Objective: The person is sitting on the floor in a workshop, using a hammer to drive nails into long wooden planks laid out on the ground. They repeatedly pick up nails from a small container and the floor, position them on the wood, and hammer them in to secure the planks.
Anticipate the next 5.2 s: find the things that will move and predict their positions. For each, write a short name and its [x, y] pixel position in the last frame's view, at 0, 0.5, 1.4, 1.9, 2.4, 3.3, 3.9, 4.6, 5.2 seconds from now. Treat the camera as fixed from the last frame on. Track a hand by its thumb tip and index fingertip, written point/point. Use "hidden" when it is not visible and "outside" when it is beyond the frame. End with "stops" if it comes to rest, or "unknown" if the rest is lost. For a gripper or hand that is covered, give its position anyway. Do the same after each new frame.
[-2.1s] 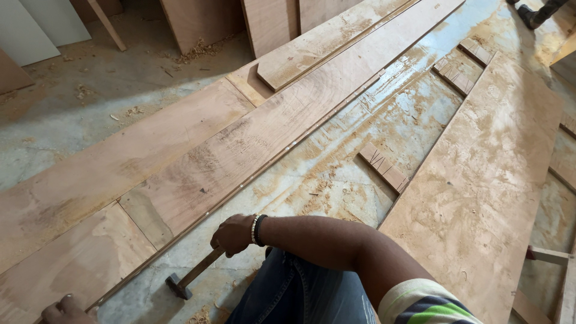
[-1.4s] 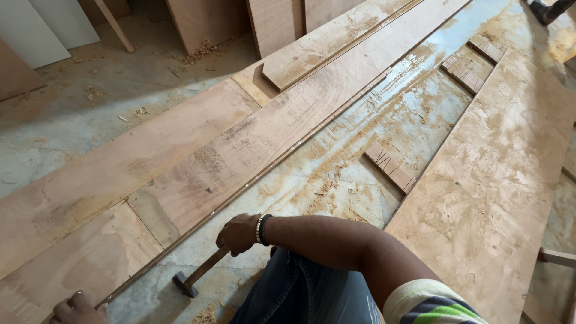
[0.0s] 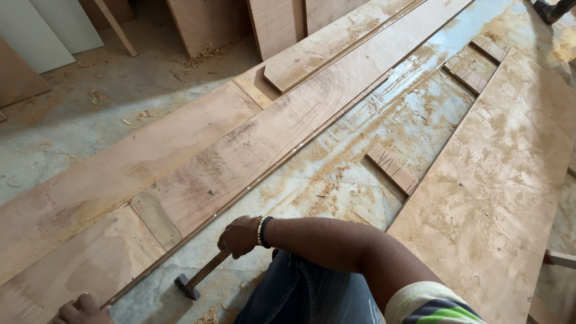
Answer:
wooden-handled hammer: [212, 264] [215, 263] [224, 244] [217, 238] [229, 243] [164, 303] [177, 309] [136, 315] [135, 321]
left hand: [108, 312]/[81, 305] [111, 312]/[85, 308] outside outside outside outside outside outside outside
right hand: [236, 258]/[227, 251] [238, 257]/[228, 251] [243, 236]/[241, 230] [235, 233]/[241, 223] [243, 237]/[247, 230] [187, 294]/[175, 282] [202, 296]/[186, 285] [168, 323]/outside outside

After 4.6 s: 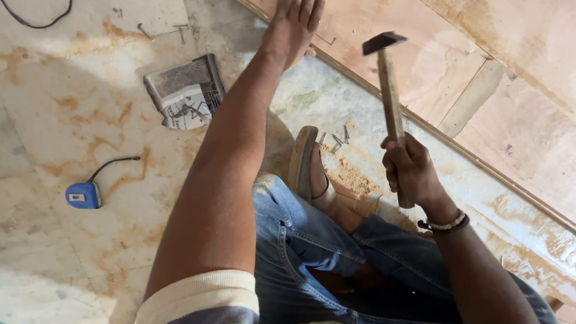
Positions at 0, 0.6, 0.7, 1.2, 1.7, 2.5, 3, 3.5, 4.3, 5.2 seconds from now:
wooden-handled hammer: [392, 108] [394, 111] [449, 90] [436, 81] [494, 85] [419, 75] [397, 84] [468, 79] [469, 135] [469, 108]
left hand: [303, 39]/outside [313, 44]/[324, 5] [314, 47]/[324, 7] [317, 47]/[327, 17] [310, 44]/[321, 15] [303, 41]/[309, 23] [312, 52]/[320, 27] [313, 53]/[322, 32] [295, 28]/[300, 1] [320, 103]/[322, 98]
right hand: [392, 142]/[386, 153] [391, 148]/[385, 144] [435, 128]/[413, 129] [414, 118]/[401, 125] [431, 125]/[420, 117] [398, 118]/[393, 107] [396, 129]/[380, 123] [458, 124]/[432, 115] [454, 170]/[447, 174] [444, 162]/[437, 142]

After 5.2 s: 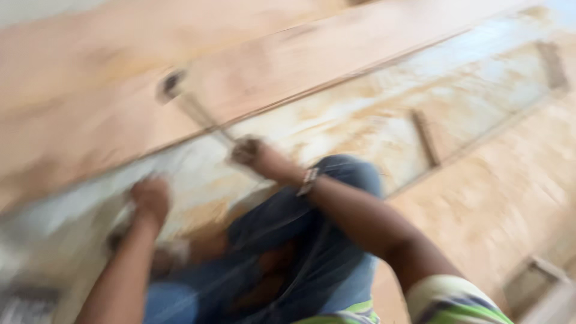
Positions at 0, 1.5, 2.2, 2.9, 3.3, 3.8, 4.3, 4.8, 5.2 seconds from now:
wooden-handled hammer: [212, 124] [173, 171] [197, 183] [201, 184] [214, 174] [199, 165] [201, 196] [180, 200] [183, 200]
left hand: [150, 208]/[147, 203] [150, 206]/[151, 203] [148, 204]/[151, 200] [139, 201]/[134, 198] unknown
right hand: [244, 163]/[225, 158] [189, 206]/[201, 204] [200, 210]/[213, 212] [200, 211]/[211, 213] [213, 206]/[221, 217] [216, 203]/[208, 194] [216, 229]/[208, 222] [202, 234]/[198, 222] [204, 231]/[201, 221]

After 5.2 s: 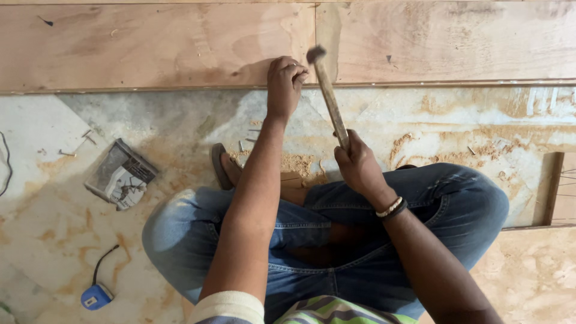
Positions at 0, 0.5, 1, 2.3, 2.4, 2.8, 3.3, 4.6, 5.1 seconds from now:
wooden-handled hammer: [335, 112] [334, 115] [361, 112] [363, 147] [364, 115] [358, 140] [366, 122] [427, 138] [427, 138]
long plywood plank with a grey patch: [389, 48] [389, 48] [389, 48] [389, 48] [389, 48] [389, 48] [389, 48] [414, 37] [389, 38]
left hand: [305, 75]/[304, 73] [300, 74]/[300, 72] [295, 92]/[276, 35] [293, 98]/[279, 50] [293, 98]/[279, 50] [296, 98]/[284, 50] [296, 95]/[282, 49] [417, 32]/outside [416, 36]/[400, 6]
right hand: [339, 148]/[338, 139] [338, 146]/[334, 139] [364, 144]/[354, 140] [388, 151]/[393, 147] [383, 126]/[389, 120] [384, 143]/[389, 138] [383, 134]/[393, 128] [453, 20]/outside [447, 15]/[453, 0]

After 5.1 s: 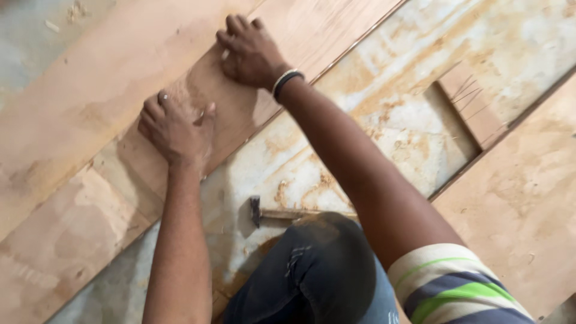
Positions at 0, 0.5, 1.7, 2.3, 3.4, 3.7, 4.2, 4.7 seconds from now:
wooden-handled hammer: [297, 215] [297, 215] [297, 215] [297, 215] [297, 215] [297, 215] [297, 215] [270, 214]
long plywood plank with a grey patch: [187, 131] [194, 146] [209, 157] [225, 155] [196, 157] [198, 191] stops
left hand: [213, 108]/[164, 95] [209, 110]/[172, 106] [213, 101]/[191, 102] [312, 76]/[270, 34] [193, 206]/[132, 184] [179, 245]/[108, 232] [167, 235]/[92, 222] [168, 241]/[101, 226]
right hand: [229, 59]/[223, 38] [228, 56]/[235, 38] [403, 54]/[404, 44] [438, 33]/[435, 24] [416, 3]/[405, 6] [389, 49]/[379, 49] [322, 234]/[317, 228] [278, 223]/[271, 213]

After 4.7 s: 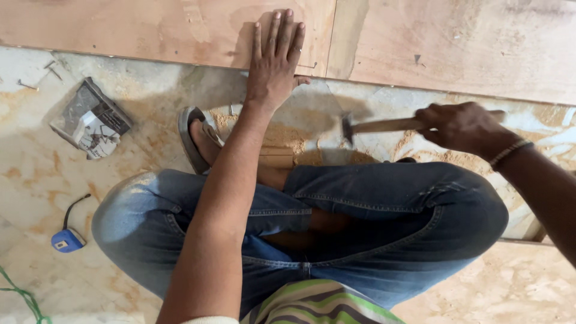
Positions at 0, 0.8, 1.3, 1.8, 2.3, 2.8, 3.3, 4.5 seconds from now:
wooden-handled hammer: [409, 124] [371, 135] [349, 135] [346, 133] [345, 136] [358, 126] [377, 158] [391, 133]
left hand: [311, 84]/[301, 23] [311, 87]/[307, 33] [275, 99]/[271, 54] unknown
right hand: [417, 132]/[414, 123] [391, 145]/[400, 134] [367, 141]/[371, 138] [365, 142]/[368, 136] [373, 149]/[373, 143] [386, 137]/[377, 126] [392, 166]/[395, 151] [403, 149]/[419, 144]

